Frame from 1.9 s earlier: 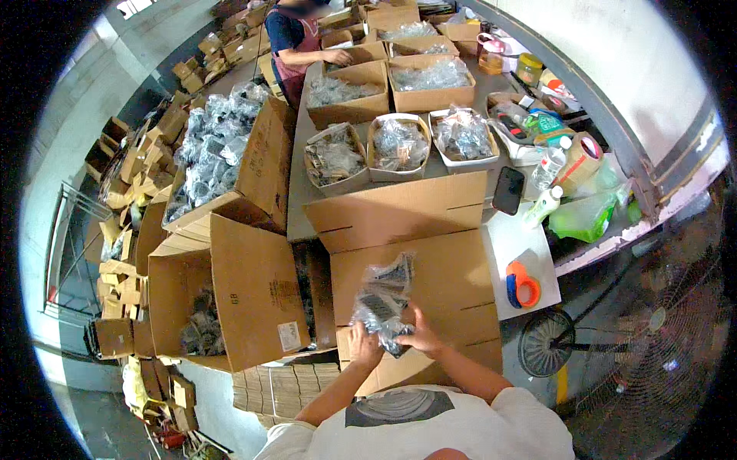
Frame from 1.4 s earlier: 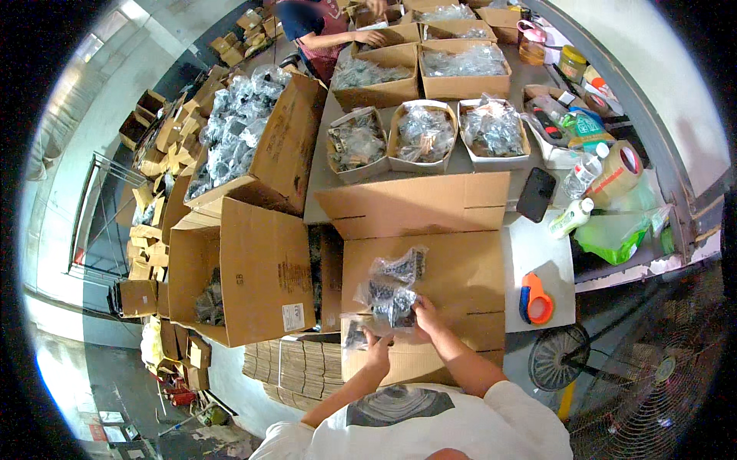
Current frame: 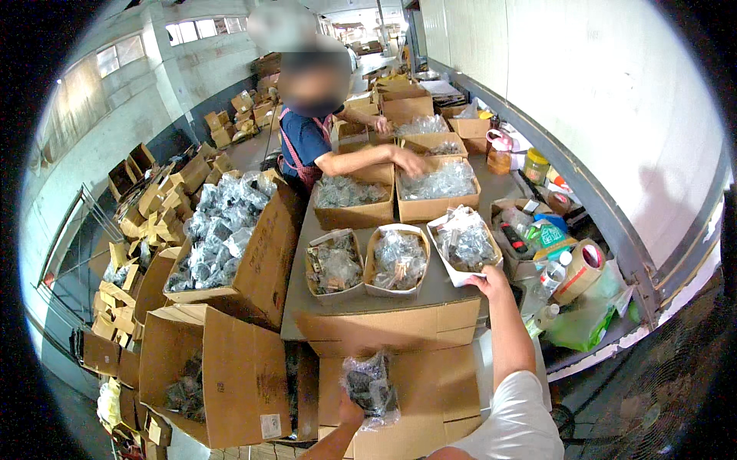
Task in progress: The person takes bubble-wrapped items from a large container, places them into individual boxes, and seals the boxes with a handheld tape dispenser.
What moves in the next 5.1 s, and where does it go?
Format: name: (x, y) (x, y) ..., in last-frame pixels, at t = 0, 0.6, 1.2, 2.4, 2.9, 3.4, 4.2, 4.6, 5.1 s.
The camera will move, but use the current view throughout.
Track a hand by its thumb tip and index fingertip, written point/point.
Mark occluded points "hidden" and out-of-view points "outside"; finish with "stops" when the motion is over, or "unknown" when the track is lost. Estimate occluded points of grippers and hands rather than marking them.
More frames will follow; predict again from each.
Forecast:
brown cardboard folding box: (403, 385) (403, 385) (403, 385) (400, 390) (394, 390) (394, 393) (390, 403) stops
orange and blue tape dispenser: (508, 407) (508, 407) (508, 407) (508, 407) (508, 407) (514, 382) (399, 436) (396, 422) (397, 423)
white cardboard tray: (464, 246) (499, 347) (418, 379) (466, 251) stops
bubble-wrapped dark parts: (370, 388) (372, 383) (355, 388) (361, 404) stops
pile of small bagged hardware: (464, 240) (491, 353) (390, 411) (410, 404) stops
left hand: (359, 400)/(349, 391) (372, 391)/(353, 370) (368, 383)/(356, 365) outside (382, 397)/(384, 378) (387, 399)/(390, 387) (387, 347)/(390, 346) (391, 340)/(386, 338) (381, 455)/(387, 420)
right hand: (486, 267)/(482, 260) (530, 398)/(524, 381) (428, 413)/(453, 401) (418, 325)/(422, 294) (470, 388)/(474, 379) (495, 400)/(512, 389) (391, 452)/(409, 439) (391, 443)/(408, 427) (394, 438)/(406, 422)

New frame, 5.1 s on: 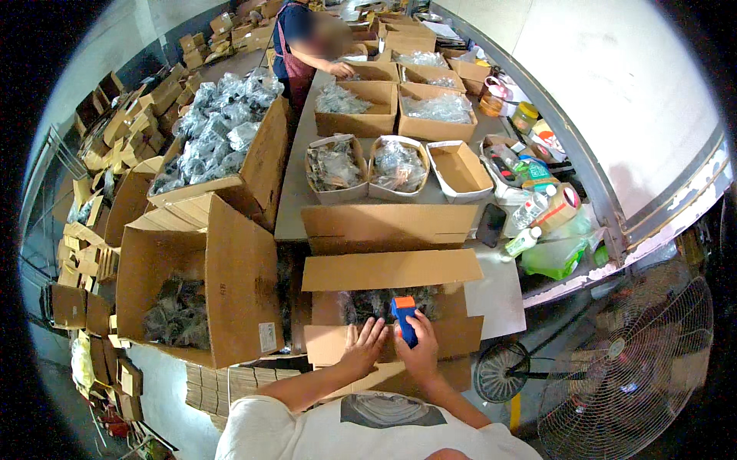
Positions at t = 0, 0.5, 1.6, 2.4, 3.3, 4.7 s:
brown cardboard folding box: (391, 305) (392, 296) (386, 294) (369, 294) (363, 324) (404, 314)
orange and blue tape dispenser: (405, 320) (401, 328) (422, 360) (417, 284) (417, 284) (397, 305)
left hand: (378, 365)/(384, 325) (389, 337)/(382, 296) (400, 340)/(400, 307) (353, 315)/(358, 317) (360, 313)/(354, 308) (341, 307)/(347, 309)
right hand: (400, 338)/(412, 320) (395, 348)/(404, 326) (416, 351)/(419, 345) (340, 261)/(344, 261) (313, 285)/(321, 271) (403, 319)/(386, 302)

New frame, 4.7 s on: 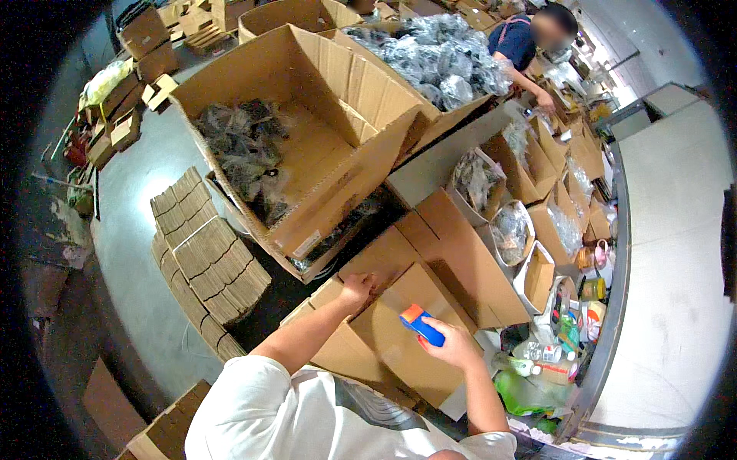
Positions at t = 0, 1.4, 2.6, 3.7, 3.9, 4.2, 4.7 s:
brown cardboard folding box: (412, 333) (397, 349) (383, 348) (389, 342) (381, 341) (377, 335) (342, 349)
orange and blue tape dispenser: (421, 325) (407, 342) (407, 342) (442, 353) (473, 356) (457, 378) hidden
left hand: (372, 278)/(374, 284) (439, 333)/(435, 330) (440, 359)/(450, 349) (416, 373)/(416, 358) (422, 380)/(412, 359) (356, 320)/(353, 290) (294, 335)/(295, 317)
right hand: (425, 343)/(426, 319) (456, 359)/(457, 361) (417, 376)/(420, 379) (443, 359)/(450, 363) (480, 365)/(484, 368) (440, 380)/(454, 378) (400, 343)/(383, 337)

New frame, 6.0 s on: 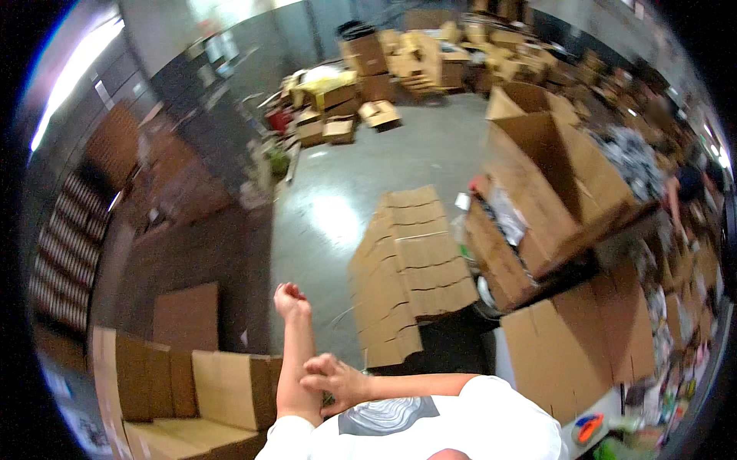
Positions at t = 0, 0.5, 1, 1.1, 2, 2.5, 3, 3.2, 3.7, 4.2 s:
bubble-wrapped dark parts: hidden hidden (524, 182) (520, 186) (574, 167) (635, 326) (599, 328) (588, 323) (599, 325) (599, 325)
bubble-wrapped dark parts: hidden hidden hidden hidden hidden hidden hidden hidden (526, 217) (549, 232)
left hand: (287, 285)/(285, 286) (557, 209)/(555, 204) (512, 189)/(518, 186) (512, 197)/(518, 190) (574, 151)/(570, 147) (611, 320)/(608, 316) (595, 346)/(599, 342) (605, 190)/(604, 188) (520, 221)/(520, 216) (539, 231)/(550, 227)
right hand: (326, 409)/(309, 387) (562, 313)/(566, 310) (536, 341)/(556, 337) (531, 348)/(552, 345) (555, 333)/(567, 329) (628, 330)/(635, 331) (586, 344)/(590, 343) (594, 338)/(600, 337) (568, 365)/(577, 363) (559, 365)/(571, 369)

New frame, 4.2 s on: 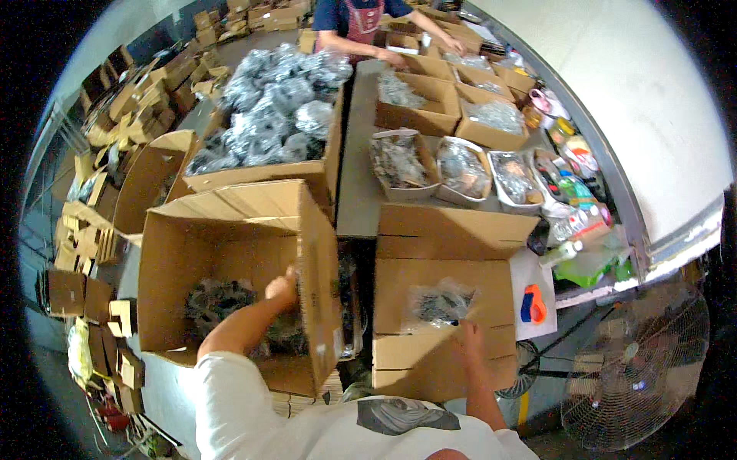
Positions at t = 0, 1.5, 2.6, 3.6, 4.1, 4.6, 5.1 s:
white cardboard tray: (516, 182) (516, 182) (508, 183) (570, 242) (512, 292) (489, 284) (472, 288)
bubble-wrapped dark parts: (442, 305) (442, 305) (445, 267) (459, 262) (440, 270) stops
bubble-wrapped dark parts: (293, 279) (422, 336) (431, 303) (440, 311) stops
pile of small bagged hardware: (516, 177) (516, 177) (508, 178) (578, 236) (521, 289) (481, 282) hidden
left hand: (286, 288)/(287, 266) (400, 337)/(383, 323) (449, 316)/(439, 288) (432, 287)/(430, 271) (417, 287)/(421, 281) (440, 293)/(441, 287) (434, 297)/(431, 283)
right hand: (451, 339)/(462, 322) (439, 351)/(432, 327) (514, 200)/(507, 204) (579, 285)/(579, 276) (513, 329)/(524, 320) (473, 324)/(500, 317) (468, 326)/(474, 323)

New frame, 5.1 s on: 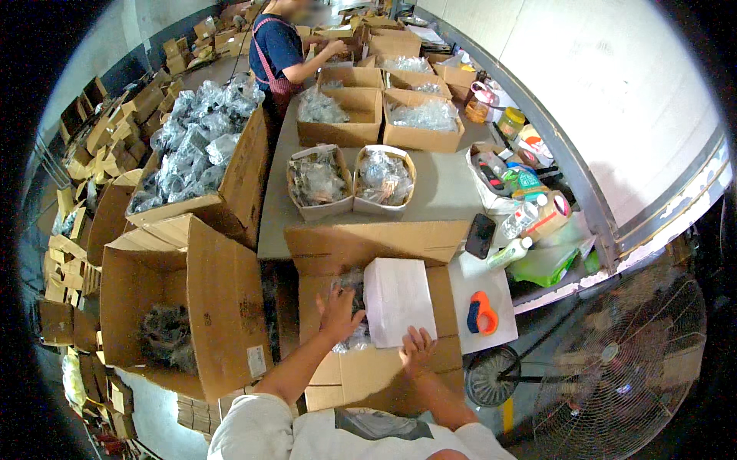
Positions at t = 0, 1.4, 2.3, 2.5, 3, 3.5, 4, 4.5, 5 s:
brown cardboard folding box: (378, 313) (381, 308) (381, 308) (384, 311) (384, 325) (384, 325) (387, 324) (382, 316) (380, 312)
orange and blue tape dispenser: (481, 314) hidden (489, 300) (421, 327) (401, 339) (396, 356) (404, 355) (399, 362) (393, 356)
white cardboard tray: (400, 301) (445, 176) stops
bubble-wrapped dark parts: (350, 287) (376, 316) (376, 316) (376, 316) (376, 316) (376, 316) (376, 316) hidden hidden
left hand: (362, 313)/(359, 298) (375, 341)/(368, 334) (369, 314)/(369, 305) (380, 309)/(377, 299) (389, 296)/(385, 296) (372, 261)/(369, 261) (371, 352)/(378, 322) (381, 351)/(372, 310) (379, 346)/(373, 302)
right hand: (405, 341)/(408, 338) (434, 210)/(455, 196) (470, 317)/(484, 308) (408, 345)/(433, 334) (388, 363)/(411, 346) (386, 379)/(407, 363) (398, 370)/(417, 359) (394, 376)/(405, 360) (389, 369)/(399, 346)

